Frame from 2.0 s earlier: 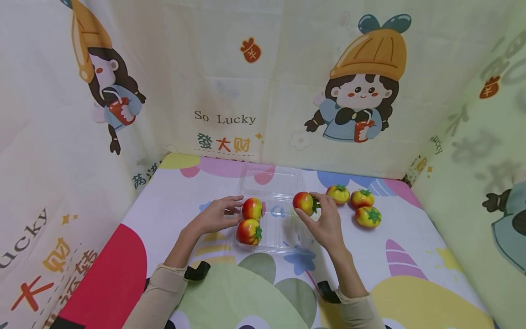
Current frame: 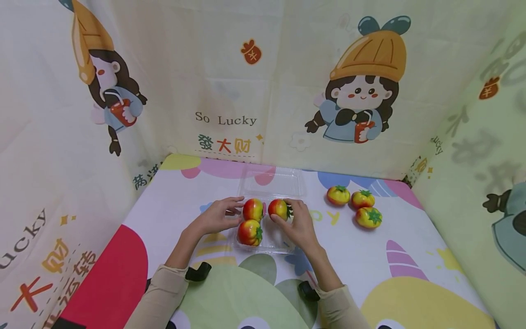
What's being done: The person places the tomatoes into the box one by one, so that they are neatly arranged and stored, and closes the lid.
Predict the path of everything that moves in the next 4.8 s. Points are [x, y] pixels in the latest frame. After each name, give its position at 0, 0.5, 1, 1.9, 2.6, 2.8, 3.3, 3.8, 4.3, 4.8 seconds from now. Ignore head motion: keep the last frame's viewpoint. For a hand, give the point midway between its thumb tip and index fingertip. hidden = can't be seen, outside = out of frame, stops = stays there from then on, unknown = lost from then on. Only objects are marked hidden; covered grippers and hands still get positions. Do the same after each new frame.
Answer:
right hand: [276, 210] [272, 211] [272, 212] [284, 213] [295, 215] [296, 214] [305, 216] [315, 216] [327, 215] [339, 213]

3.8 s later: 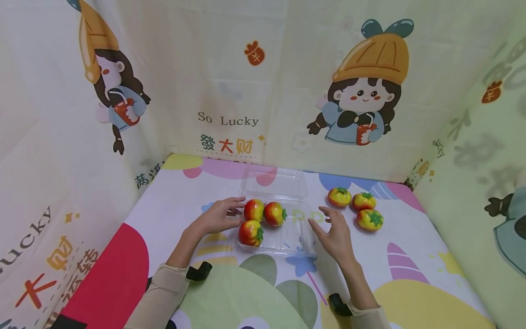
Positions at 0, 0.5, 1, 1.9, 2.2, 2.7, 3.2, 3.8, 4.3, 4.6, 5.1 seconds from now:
right hand: [316, 217] [328, 216] [341, 215] [359, 213] [363, 213] [366, 214] stops

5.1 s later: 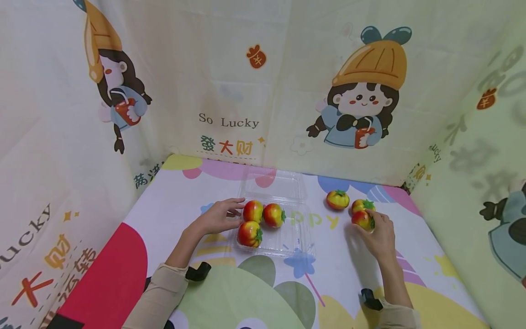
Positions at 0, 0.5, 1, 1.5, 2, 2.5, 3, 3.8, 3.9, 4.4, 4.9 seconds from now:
red and yellow toy tomato: [363, 220] [357, 220] [351, 221] [345, 221] [337, 221] [331, 220] [325, 221] [317, 222] [315, 222] [306, 225] [293, 229]
right hand: [363, 221] [357, 219] [351, 221] [345, 221] [337, 221] [330, 220] [323, 222] [315, 224] [313, 225] [304, 226] [289, 232]

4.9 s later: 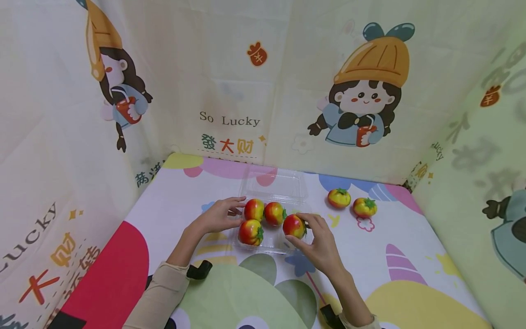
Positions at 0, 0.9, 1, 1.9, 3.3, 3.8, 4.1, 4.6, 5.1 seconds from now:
red and yellow toy tomato: [294, 227] [281, 233] [280, 233] [275, 236] stops
right hand: [290, 230] [277, 235] [276, 235] [272, 236] [316, 232] [327, 225] [334, 223] [346, 219] [357, 218]

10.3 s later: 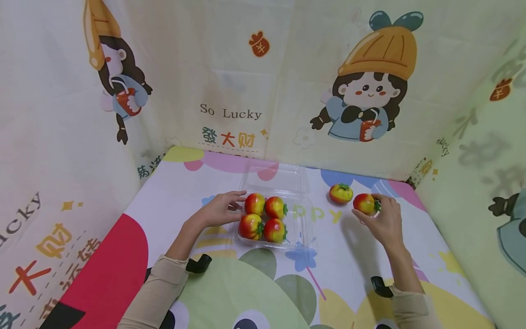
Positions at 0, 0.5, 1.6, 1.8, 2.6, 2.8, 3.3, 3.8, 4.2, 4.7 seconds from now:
red and yellow toy tomato: [366, 205] [359, 204] [339, 201] [335, 201] [317, 202] [312, 203] [304, 206] [299, 209] stops
right hand: [366, 205] [361, 206] [339, 203] [335, 203] [315, 203] [310, 204] [301, 207] [296, 210] stops

